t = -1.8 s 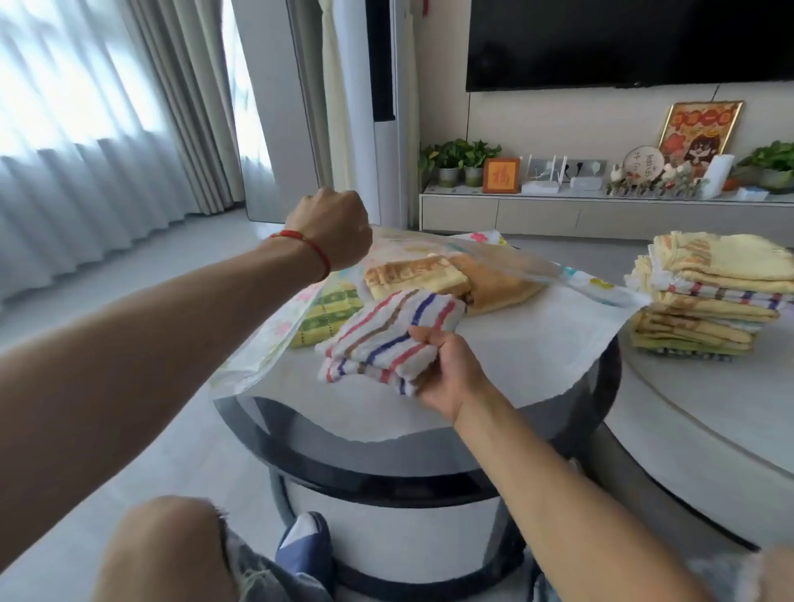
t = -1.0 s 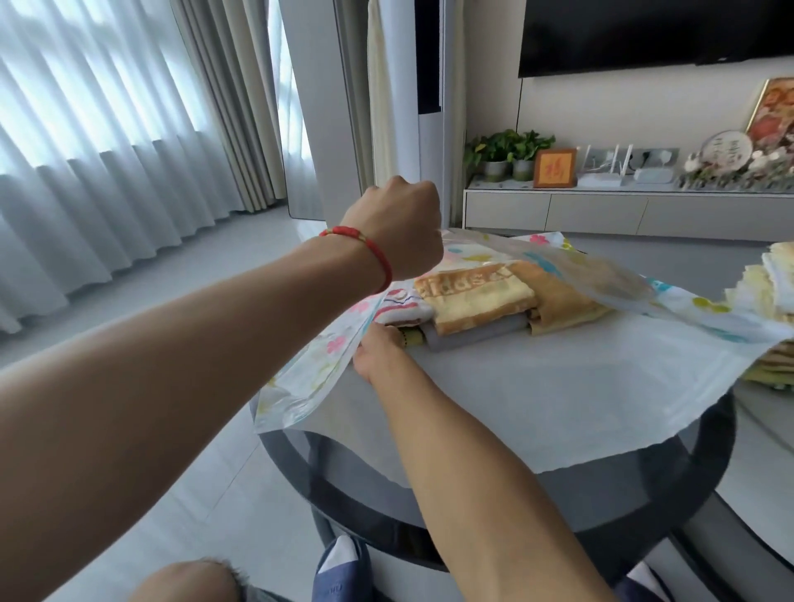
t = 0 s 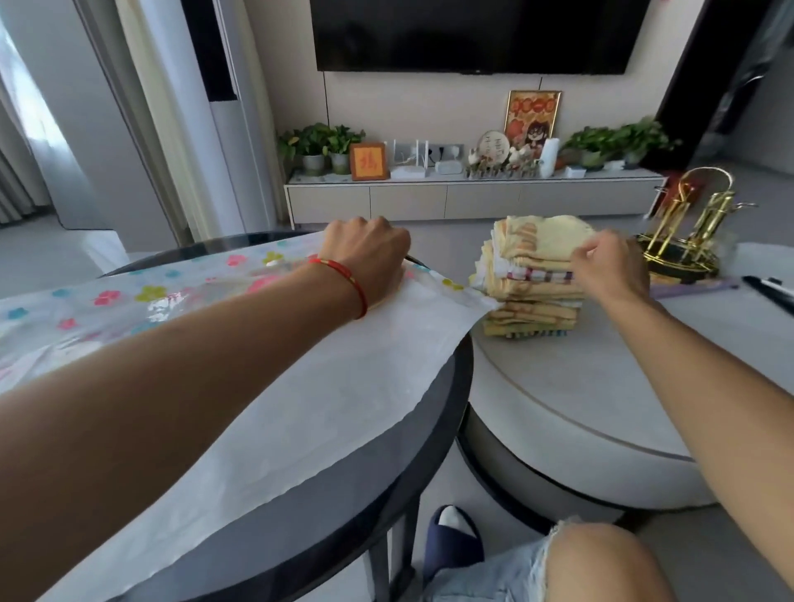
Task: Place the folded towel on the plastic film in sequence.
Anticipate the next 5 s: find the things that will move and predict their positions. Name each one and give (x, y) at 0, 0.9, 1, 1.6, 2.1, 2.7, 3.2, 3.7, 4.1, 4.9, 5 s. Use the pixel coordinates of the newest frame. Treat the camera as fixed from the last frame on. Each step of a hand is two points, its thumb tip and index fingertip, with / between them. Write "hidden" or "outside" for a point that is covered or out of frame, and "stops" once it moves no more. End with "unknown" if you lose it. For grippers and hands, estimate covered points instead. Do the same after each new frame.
floral plastic storage bag: (236, 372) (224, 373) (214, 376) (207, 383) (215, 381) (217, 396) (254, 328) (276, 318) (252, 396) (232, 386) (239, 381)
yellow towel with orange lettering: (546, 238) (561, 245) (560, 266) (366, 332) (367, 343) (379, 347) stops
white towel with red, brown and blue stripes: (533, 272) (533, 272) (533, 272) (533, 272) (533, 272) (533, 272) (535, 255) (543, 244) (616, 262) (225, 416) (229, 410)
left hand: (401, 255)/(397, 241) (330, 244)/(335, 236) (313, 244)/(317, 235) (296, 221)/(299, 215) (298, 224)/(297, 219) (322, 249)/(329, 233) (412, 286)/(417, 274) (418, 282)/(439, 257) (349, 284)/(365, 254) (255, 255)/(266, 249) (255, 254)/(267, 249)
right hand: (581, 250)/(589, 254) (584, 217)/(567, 212) (589, 242)/(563, 232) (358, 356)/(363, 350) (357, 355)/(386, 356) (416, 345)/(401, 341) (577, 253)/(580, 252) (573, 231)/(571, 228) (677, 256)/(645, 237) (222, 445)/(231, 438) (228, 431)/(237, 424)

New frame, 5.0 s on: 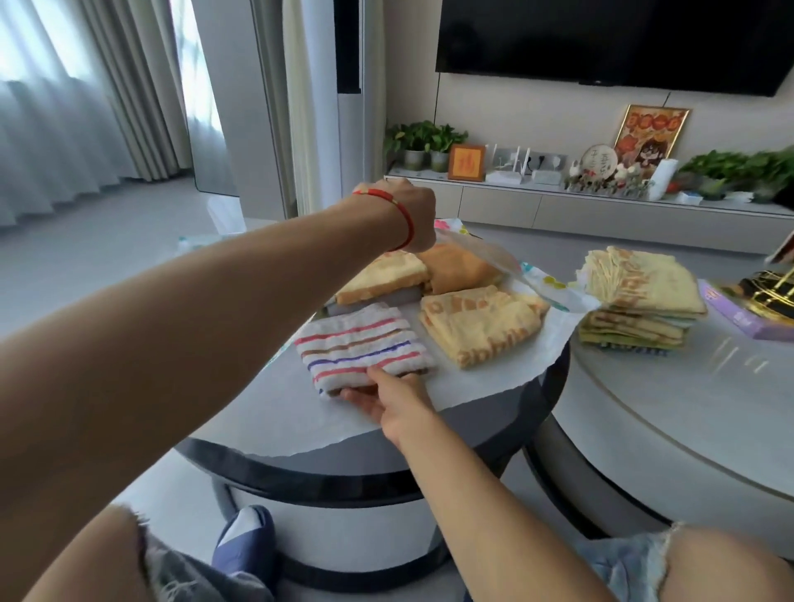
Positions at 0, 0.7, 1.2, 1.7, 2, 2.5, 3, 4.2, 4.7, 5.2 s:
floral plastic storage bag: (385, 323) (386, 324) (372, 324) (389, 327) (401, 318) (351, 332) (377, 312) (381, 322) (375, 331) (400, 314)
white towel with red, brown and blue stripes: (362, 348) (393, 351) stops
yellow towel with orange lettering: (645, 281) (645, 281) (645, 281) (645, 281) (644, 272) (763, 316) (320, 355) (258, 373) (310, 392) (310, 392)
left hand: (421, 222)/(424, 221) (424, 229)/(426, 225) (457, 246)/(472, 231) (526, 283)/(531, 274) (519, 289)/(536, 277) (411, 302)/(418, 281) (293, 260)/(282, 268) (293, 259)/(285, 266) (448, 275)/(447, 253) (543, 261)/(528, 247)
right hand: (361, 363)/(365, 361) (356, 370)/(361, 337) (476, 343)/(475, 355) (673, 282)/(704, 289) (648, 288)/(678, 285) outside/(760, 274) (367, 338)/(343, 321) (266, 388)/(255, 358) (557, 331)/(564, 360) (674, 299)/(699, 321)

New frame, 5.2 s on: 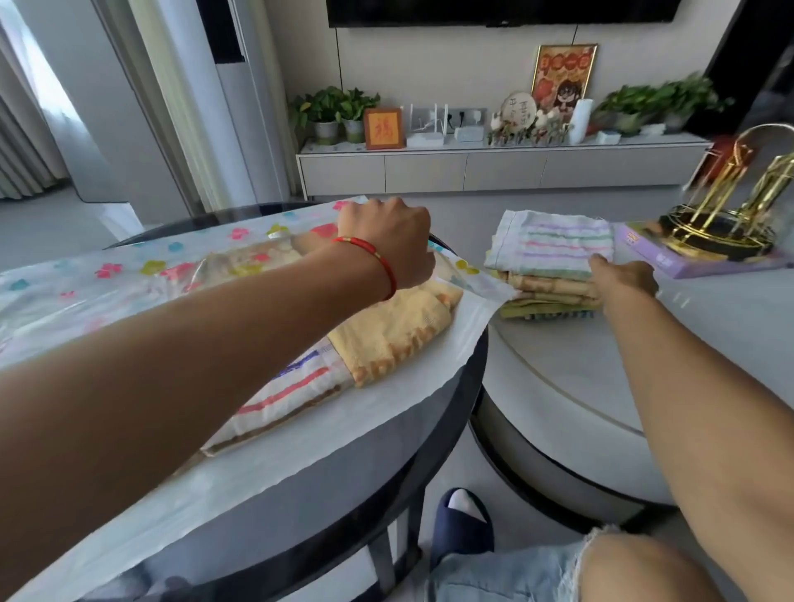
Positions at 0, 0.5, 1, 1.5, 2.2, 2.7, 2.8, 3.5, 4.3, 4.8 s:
floral plastic storage bag: (261, 341) (245, 351) (213, 367) (215, 366) (218, 366) (215, 366) (219, 364) (254, 352) (187, 376) (230, 373)
white towel with pastel stripes: (552, 243) (601, 230) (349, 405) (379, 301) (380, 296) (378, 287) (379, 297) stops
yellow towel with orange lettered band: (550, 285) (550, 285) (550, 285) (550, 285) (550, 285) (550, 285) (550, 285) (546, 260) (427, 402) (246, 356)
left hand: (429, 242)/(412, 226) (407, 234)/(386, 228) (375, 212)/(350, 221) (368, 204)/(340, 216) (380, 204)/(348, 225) (384, 214)/(349, 225) (390, 221)/(362, 225) (432, 252)/(422, 253) (269, 246)/(262, 241) (258, 204)/(248, 209)
right hand: (592, 256)/(621, 275) (668, 211)/(635, 190) (391, 317)/(364, 324) (399, 307)/(412, 289) (397, 309)/(434, 292) (372, 322)/(385, 294) (389, 330)/(390, 332) (569, 274)/(598, 274) (478, 381)/(429, 362) (236, 377)/(239, 390)

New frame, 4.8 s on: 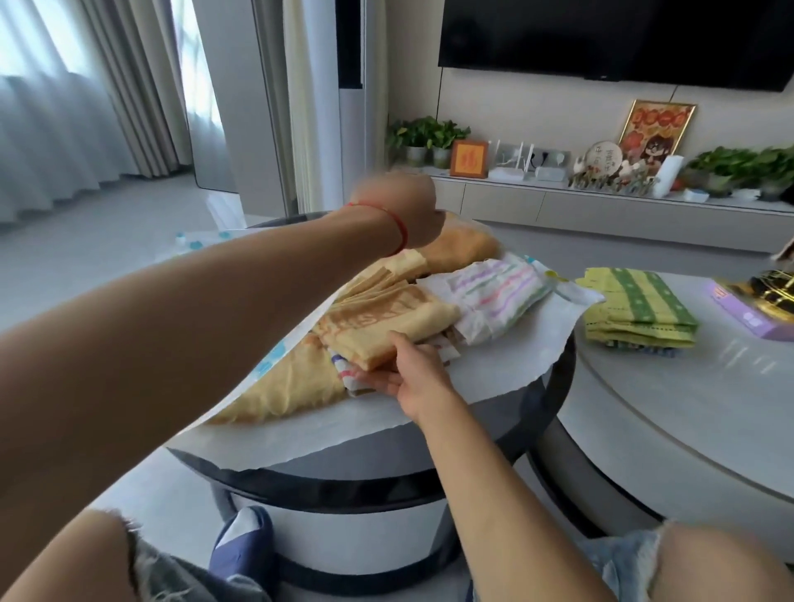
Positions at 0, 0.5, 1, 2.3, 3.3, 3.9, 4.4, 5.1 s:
floral plastic storage bag: (385, 329) (380, 332) (381, 332) (399, 293) (366, 304) (376, 318) (374, 320) (367, 334)
green and yellow patterned towel: (636, 305) (636, 305) (636, 305) (697, 310) (275, 320) (280, 328) (284, 354) (284, 354)
left hand: (440, 206)/(423, 209) (442, 209)/(424, 216) (448, 222)/(436, 218) (480, 300)/(514, 265) (284, 187)/(281, 191) (299, 210)/(285, 220) (356, 237)/(360, 222) (482, 277)/(482, 255)
right hand: (379, 336)/(374, 348) (389, 349)/(407, 365) (393, 334)/(394, 355) (714, 295)/(705, 292) (260, 319)/(246, 298) (266, 346)/(260, 347) (393, 352)/(377, 322) (522, 375)/(540, 391)

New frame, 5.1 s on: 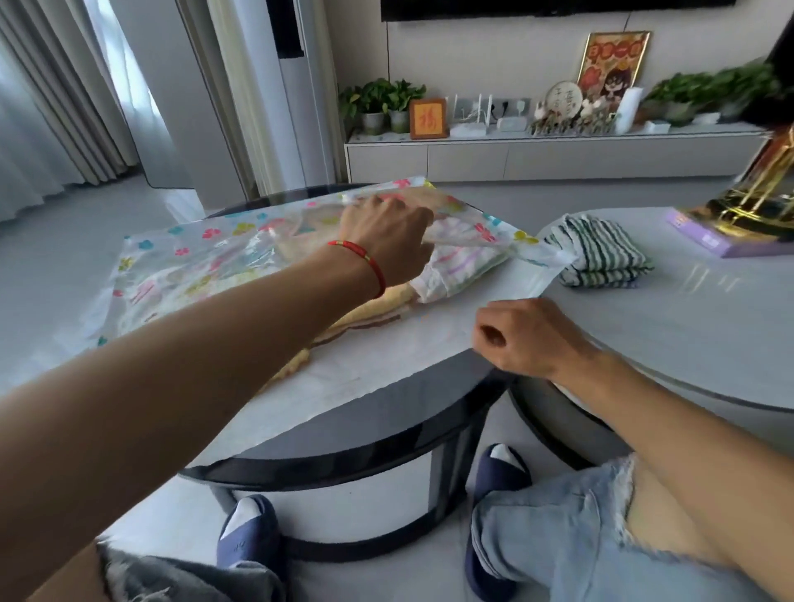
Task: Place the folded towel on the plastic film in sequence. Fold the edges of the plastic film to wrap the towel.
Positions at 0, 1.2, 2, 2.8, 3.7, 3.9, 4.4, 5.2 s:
floral plastic storage bag: (323, 310) (350, 289) (352, 290) (353, 275) (315, 293) (313, 305) (314, 292) (288, 297)
green and white striped towel: (595, 248) (653, 301) (415, 242) (413, 255) stops
blue and grey striped towel: (608, 283) (608, 283) (608, 283) (608, 283) (632, 308) (499, 334) (289, 280) (272, 274)
left hand: (429, 235)/(428, 213) (442, 224)/(450, 214) (396, 145)/(388, 138) (502, 275)/(510, 238) (368, 272)/(374, 229) (322, 235)/(313, 221) (274, 123)/(267, 131) (383, 306)/(390, 260)
right hand: (482, 327)/(501, 340) (685, 293)/(640, 279) (390, 261)/(387, 266) (626, 263)/(640, 276) (668, 332)/(647, 306) (545, 351)/(499, 321) (262, 295)/(258, 303) (399, 354)/(390, 315)

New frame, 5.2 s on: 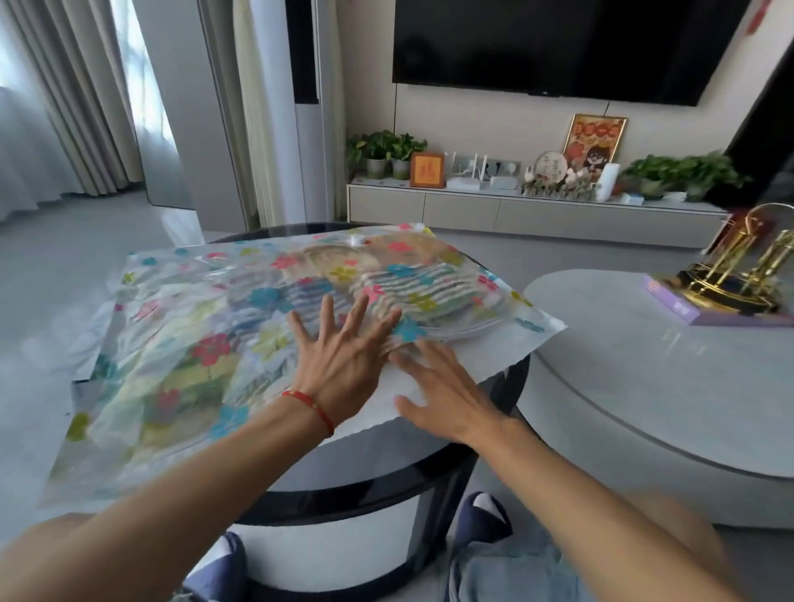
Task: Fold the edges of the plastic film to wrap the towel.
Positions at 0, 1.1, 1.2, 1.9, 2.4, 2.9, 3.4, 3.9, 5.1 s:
floral plastic storage bag: (298, 329) (311, 324) (312, 327) (327, 331) (340, 336) (338, 335) (339, 333) (331, 333) (317, 329)
left hand: (387, 345)/(397, 302) (341, 398)/(365, 368) (331, 395)/(353, 370) (551, 407)/(529, 390) (534, 394)/(527, 391) (517, 402)/(510, 406) (513, 402)/(505, 404) (437, 411)/(435, 407) (349, 396)/(340, 396)
right hand: (396, 393)/(390, 354) (540, 334)/(537, 345) (535, 351)/(531, 360) (529, 381)/(536, 400) (529, 377)/(556, 394) (534, 385)/(557, 394) (526, 387)/(554, 403) (536, 386)/(567, 400) (465, 394)/(456, 388)

